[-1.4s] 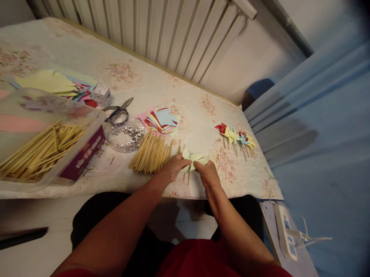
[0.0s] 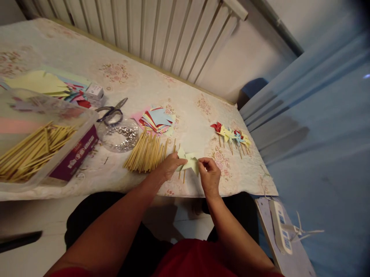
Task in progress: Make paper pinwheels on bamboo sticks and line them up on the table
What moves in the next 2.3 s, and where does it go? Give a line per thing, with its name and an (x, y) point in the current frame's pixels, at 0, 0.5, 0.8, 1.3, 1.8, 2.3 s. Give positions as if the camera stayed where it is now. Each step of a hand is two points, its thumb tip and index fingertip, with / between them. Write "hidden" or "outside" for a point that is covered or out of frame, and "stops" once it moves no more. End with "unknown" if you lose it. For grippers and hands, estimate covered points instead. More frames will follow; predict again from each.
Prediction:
right hand: (200, 162)/(198, 162) (196, 163)/(192, 164) (194, 163)/(189, 162) (194, 164)/(188, 161) stops

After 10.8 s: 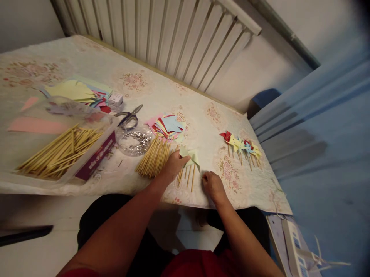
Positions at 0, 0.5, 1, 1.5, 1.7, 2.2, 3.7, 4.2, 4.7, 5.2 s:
right hand: (206, 178)/(203, 180) (199, 163)/(197, 166) (198, 163)/(196, 164) (198, 163)/(196, 165) (197, 163)/(196, 165) (197, 163)/(196, 166) (195, 162)/(194, 165) (194, 161)/(193, 164) stops

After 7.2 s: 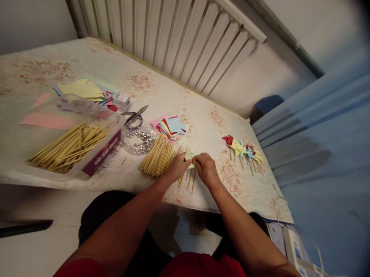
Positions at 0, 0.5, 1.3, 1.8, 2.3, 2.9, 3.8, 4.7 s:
pale green paper pinwheel: (190, 158) (190, 158) (193, 159) (193, 160) (194, 160) (203, 182) (232, 191) (231, 190)
left hand: (190, 160)/(191, 161) (191, 160)/(191, 160) (193, 160)/(193, 158) (195, 161)/(193, 160) (197, 162)/(196, 160) (204, 183)/(202, 182) (201, 188)/(201, 185) (190, 166)/(187, 165)
right hand: (194, 161)/(193, 165) (194, 160)/(197, 160) (194, 160)/(196, 162) (194, 162)/(195, 162) (195, 162)/(196, 162) (205, 184)/(204, 183) (237, 192)/(238, 193) (235, 191)/(237, 192)

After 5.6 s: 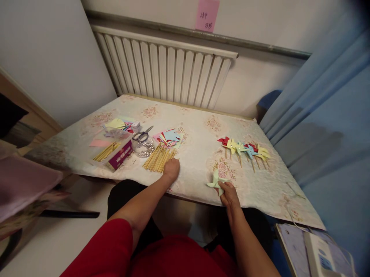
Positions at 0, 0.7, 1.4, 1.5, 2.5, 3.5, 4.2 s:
left hand: (176, 164)/(176, 164) (182, 173)/(181, 170) (186, 173)/(187, 172) (190, 172)/(189, 170) (193, 172)/(192, 171) stops

